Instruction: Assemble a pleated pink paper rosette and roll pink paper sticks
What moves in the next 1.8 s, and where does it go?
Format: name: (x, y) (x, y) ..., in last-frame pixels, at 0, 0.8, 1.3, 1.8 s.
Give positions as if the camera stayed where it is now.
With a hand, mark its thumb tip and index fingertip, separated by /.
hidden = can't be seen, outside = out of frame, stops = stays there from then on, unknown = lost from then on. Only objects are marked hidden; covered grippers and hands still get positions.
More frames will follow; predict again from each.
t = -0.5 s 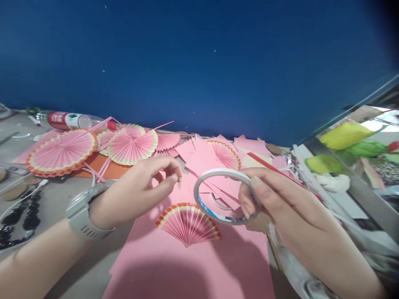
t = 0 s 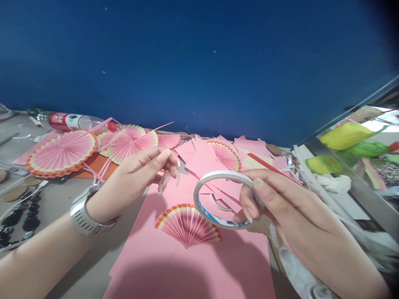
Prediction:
white double-sided tape roll: (228, 199) (227, 199) (222, 193) (221, 248)
left hand: (170, 153)/(178, 167) (165, 156)/(164, 177) (207, 227)/(218, 224) (224, 280)/outside
right hand: (255, 183)/(251, 207) (254, 182)/(249, 207) (249, 175)/(232, 174) (240, 246)/(221, 242)

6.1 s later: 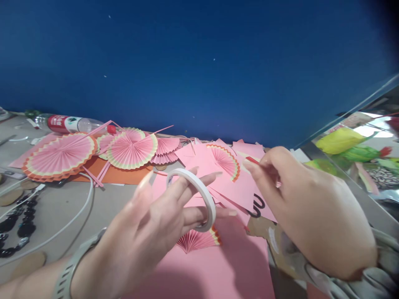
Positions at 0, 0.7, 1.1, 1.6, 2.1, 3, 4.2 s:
white double-sided tape roll: hidden (194, 180) (218, 198) (220, 210) (221, 203) (227, 216) (213, 218)
right hand: (257, 166)/(259, 172) (206, 198)/(209, 203) (230, 193)/(220, 198) (244, 213)/(237, 217) (273, 192)/(265, 204) (244, 173)/(245, 191) (233, 219)/(209, 192)

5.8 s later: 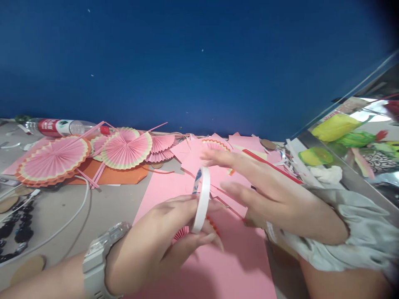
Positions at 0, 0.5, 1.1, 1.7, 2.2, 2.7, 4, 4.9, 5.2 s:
white double-sided tape roll: (201, 200) (194, 216) (199, 213) (187, 203) (204, 187) (207, 176) (211, 181) (220, 183) (217, 196)
left hand: (206, 235)/(220, 232) (201, 257)/(209, 253) (198, 241)/(219, 248) (167, 203)/(177, 235) (181, 194)/(193, 181) (177, 185)/(181, 188) (177, 196)/(182, 198) (179, 194)/(176, 209) (190, 209)/(196, 208)
right hand: (224, 186)/(201, 162) (214, 202)/(198, 190) (227, 202)/(206, 198) (217, 203)/(205, 195) (207, 197)/(210, 199) (208, 199)/(213, 208) (209, 182)/(220, 186) (220, 180)/(212, 182) (215, 197)/(208, 202)

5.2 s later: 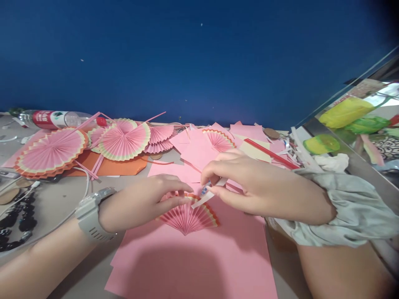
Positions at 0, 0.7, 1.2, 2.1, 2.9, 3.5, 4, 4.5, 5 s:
white double-sided tape roll: (215, 184) (199, 184) (190, 187) (192, 184) (193, 181) (192, 182) (192, 182) (193, 182) (202, 148)
left hand: (188, 197)/(195, 197) (193, 212)/(184, 223) (190, 220)/(178, 230) (184, 222)/(178, 233) (185, 231)/(186, 242) (184, 227)/(181, 241) (186, 229)/(182, 242) (187, 230)/(187, 242) (203, 225)/(228, 215)
right hand: (213, 185)/(206, 190) (204, 185)/(199, 188) (197, 189)/(194, 196) (188, 192)/(184, 196) (187, 190)/(183, 194) (188, 190)/(184, 195) (189, 190)/(184, 195) (196, 191)/(190, 196) (218, 165)/(203, 164)

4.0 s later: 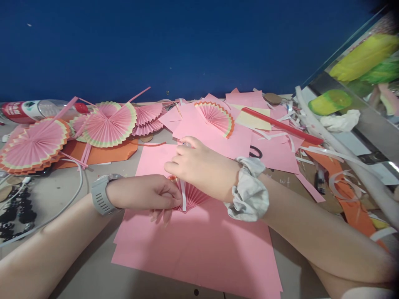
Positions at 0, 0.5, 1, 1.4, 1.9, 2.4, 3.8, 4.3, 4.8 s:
white double-sided tape roll: (184, 159) (185, 159) (185, 115) (155, 130) (143, 111) (120, 135) (144, 131) (163, 142) (168, 146)
black-handled scissors: (254, 152) (254, 152) (254, 152) (254, 152) (254, 152) (254, 152) hidden (206, 160) (202, 160)
left hand: (181, 205)/(178, 217) (181, 206)/(183, 216) (191, 198)/(219, 185) (192, 208)/(232, 214) (176, 170)/(168, 155) (161, 161)/(163, 124) (151, 145)/(161, 152) (168, 158)/(176, 157) (176, 166)/(178, 165)
right hand: (181, 167)/(177, 174) (189, 168)/(183, 174) (205, 133)/(188, 135) (201, 148)/(190, 124) (182, 128)/(192, 106) (144, 163)/(154, 125) unknown

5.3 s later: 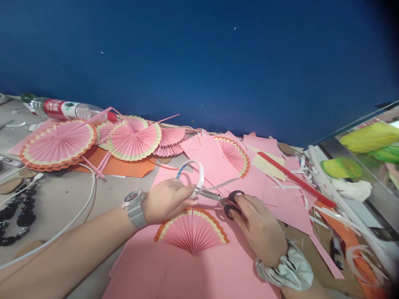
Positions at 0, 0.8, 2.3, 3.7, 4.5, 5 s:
white double-sided tape roll: (190, 177) (191, 177) (196, 183) stops
black-handled scissors: (220, 199) (220, 201) (218, 218) stops
left hand: (197, 201)/(195, 197) (196, 200)/(192, 200) (197, 195)/(187, 206) (200, 200)/(192, 209) (200, 200)/(196, 209) (197, 194)/(186, 206)
right hand: (233, 208)/(229, 198) (232, 209)/(229, 202) (229, 229)/(233, 231) (226, 231)/(232, 233) (224, 232)/(232, 234) (228, 233)/(237, 239)

